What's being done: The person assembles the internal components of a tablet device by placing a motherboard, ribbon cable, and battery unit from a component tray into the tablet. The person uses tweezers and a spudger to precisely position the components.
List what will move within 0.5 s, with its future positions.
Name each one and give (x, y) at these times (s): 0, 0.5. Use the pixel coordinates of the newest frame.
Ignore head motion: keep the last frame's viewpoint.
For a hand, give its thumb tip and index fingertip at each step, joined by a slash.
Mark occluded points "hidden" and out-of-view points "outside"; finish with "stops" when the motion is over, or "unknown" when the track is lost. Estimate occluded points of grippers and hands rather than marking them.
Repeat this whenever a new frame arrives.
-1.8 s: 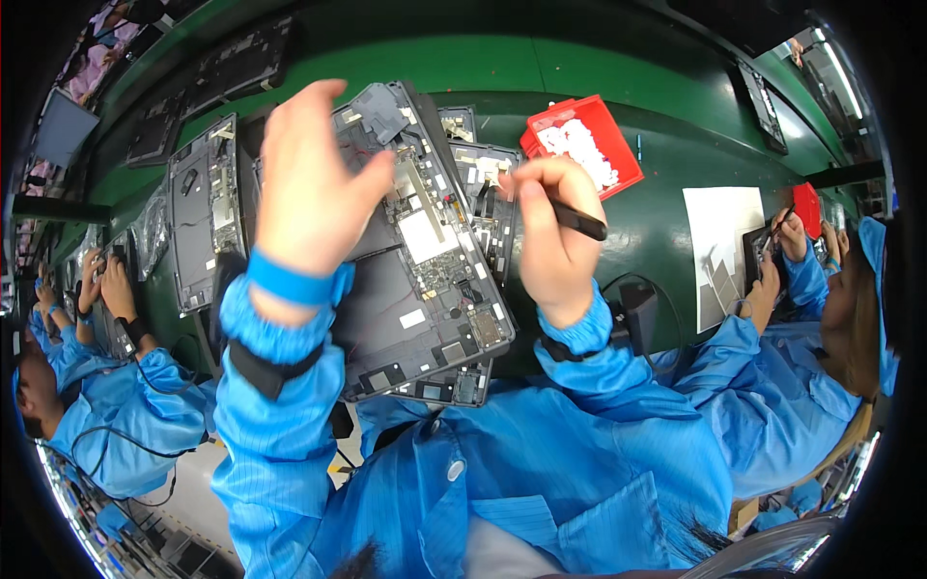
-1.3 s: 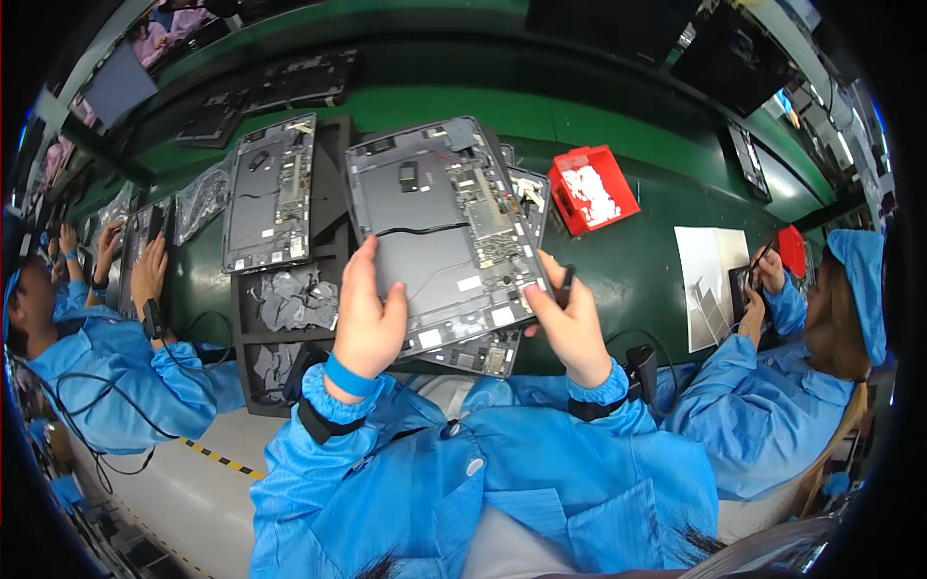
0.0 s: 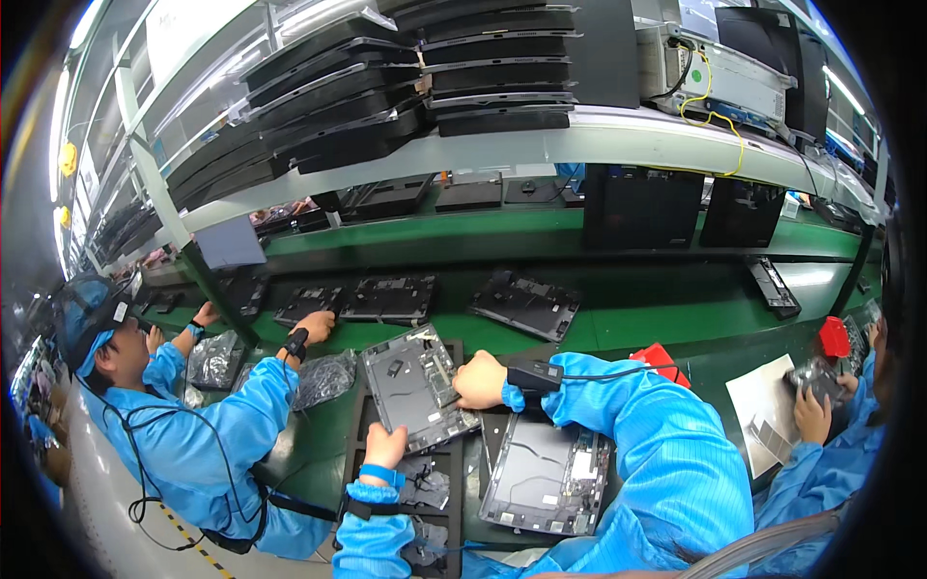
open gray tablet chassis: (417, 388) (378, 361)
left hand: (400, 426)/(385, 428) (355, 394)/(362, 388)
right hand: (462, 404)/(470, 388) (425, 425)/(409, 403)

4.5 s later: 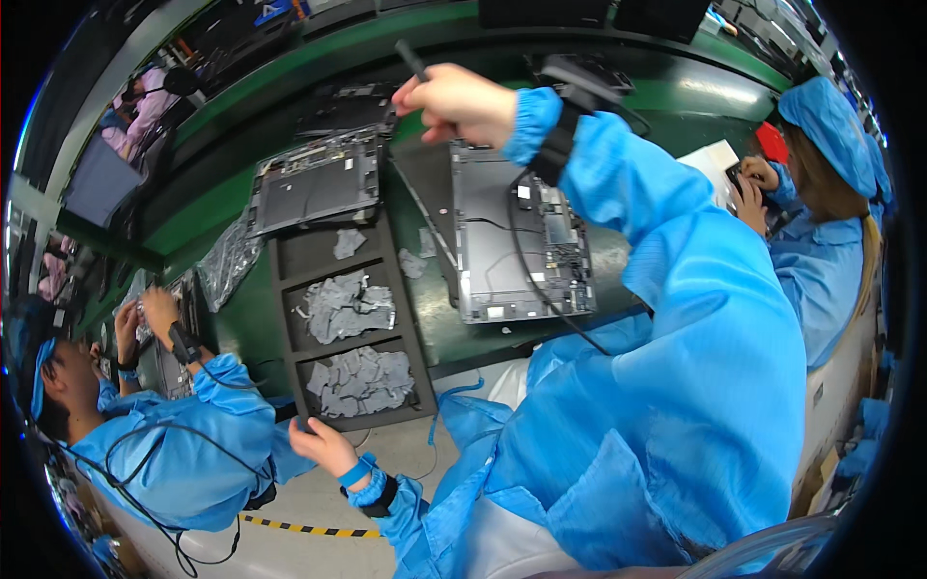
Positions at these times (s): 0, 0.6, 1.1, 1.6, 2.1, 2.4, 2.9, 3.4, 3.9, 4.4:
open gray tablet chassis: (519, 234) (497, 229) (479, 206) (482, 198) stops
black tweezers: (413, 61) (561, 192) (535, 175) (593, 191) (554, 244) (586, 248) (596, 252) (593, 246) (596, 257) (590, 244)
left hand: (306, 427)/(291, 424) (461, 277)/(421, 247) (431, 260)/(406, 232) (536, 229)/(549, 210) (530, 247)/(540, 236) (544, 233)/(556, 220) (535, 245)/(536, 231) (414, 354)/(396, 330) (531, 241)/(548, 220) (543, 244)/(544, 233)
right hand: (400, 106)/(394, 108) (553, 208)/(555, 202) (526, 183)/(522, 166) (571, 188)/(566, 183) (548, 245)/(546, 225) (562, 248)/(565, 235) (563, 250)/(569, 241) (561, 245)/(565, 234) (564, 249)/(569, 238) (560, 240)/(565, 228)

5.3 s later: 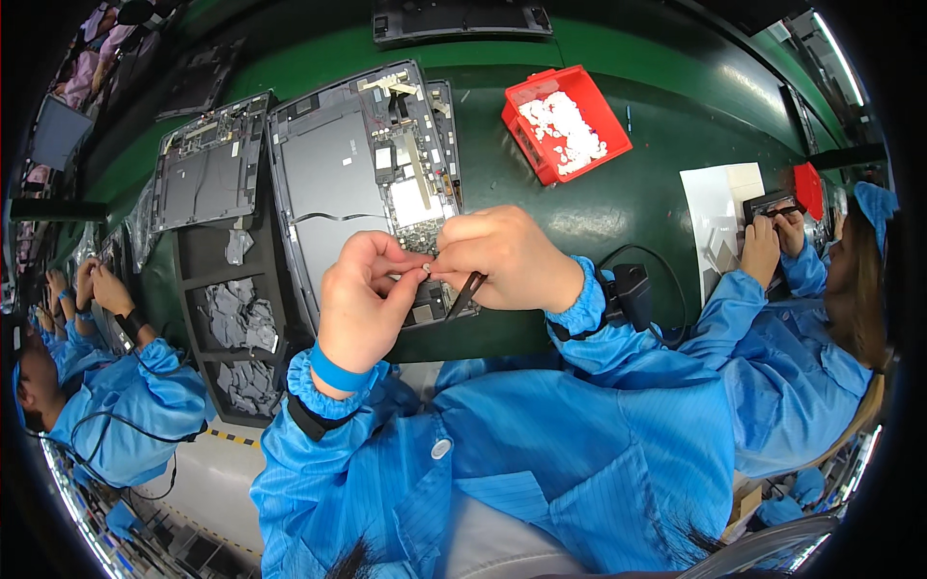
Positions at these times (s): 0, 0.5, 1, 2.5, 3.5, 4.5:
black tweezers: (465, 295) (618, 122) (622, 218) (504, 293) (521, 292) (501, 302)
left hand: (414, 269)/(398, 253) (412, 275)/(414, 266) (411, 280)/(412, 273) (420, 296)/(428, 280) (423, 310)/(437, 273) (420, 313)/(436, 272)
right hand: (448, 273)/(452, 267) (595, 110)/(602, 117) (566, 205)/(580, 184) (456, 290)/(472, 275) (470, 298)/(499, 275) (456, 295)/(475, 279)

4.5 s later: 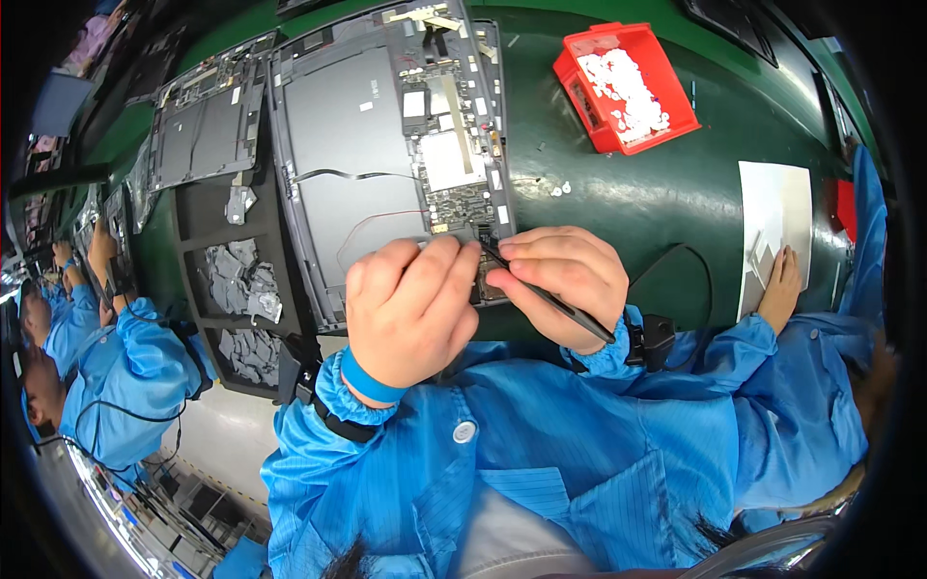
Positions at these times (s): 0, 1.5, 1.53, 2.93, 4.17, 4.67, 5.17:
black tweezers: (547, 294) (566, 121) (562, 116) (547, 96) (557, 109) stops
gray module with ribbon cable: hidden (284, 106) (302, 81) hidden (420, 19) stops
left hand: (450, 292)/(474, 248) (270, 133)/(262, 98) (288, 102)/(279, 75) unknown
right hand: (495, 278)/(521, 264) (506, 119)/(537, 96) (500, 115)/(531, 93) (511, 90)/(527, 87) (515, 89)/(542, 104) stops

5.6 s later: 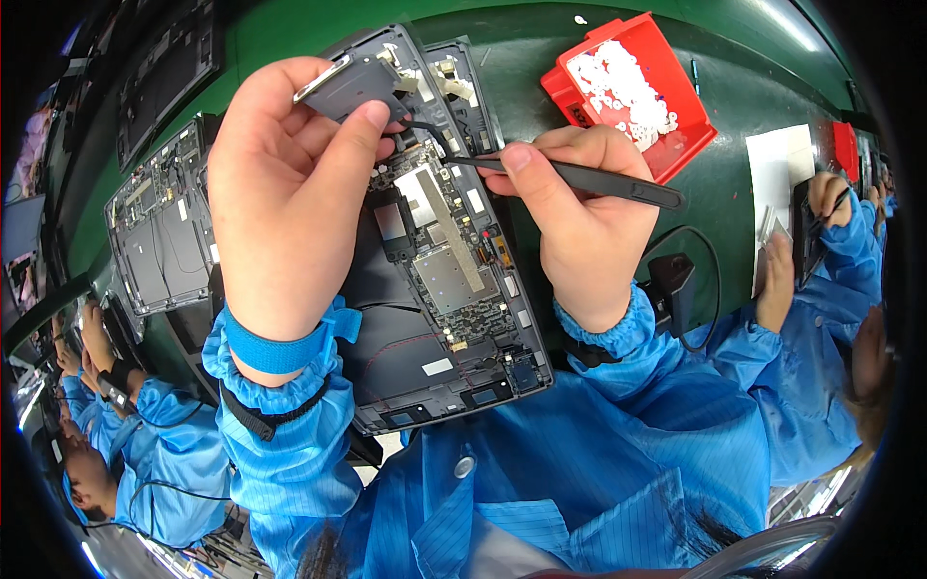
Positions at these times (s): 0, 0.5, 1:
black tweezers: (565, 177) (546, 218) (539, 233)
left hand: (374, 112)/(355, 70) (372, 115)/(345, 74) (408, 146)/(348, 68)
right hand: (507, 156)/(540, 171) (470, 186)/(522, 191) (466, 195)/(510, 199)

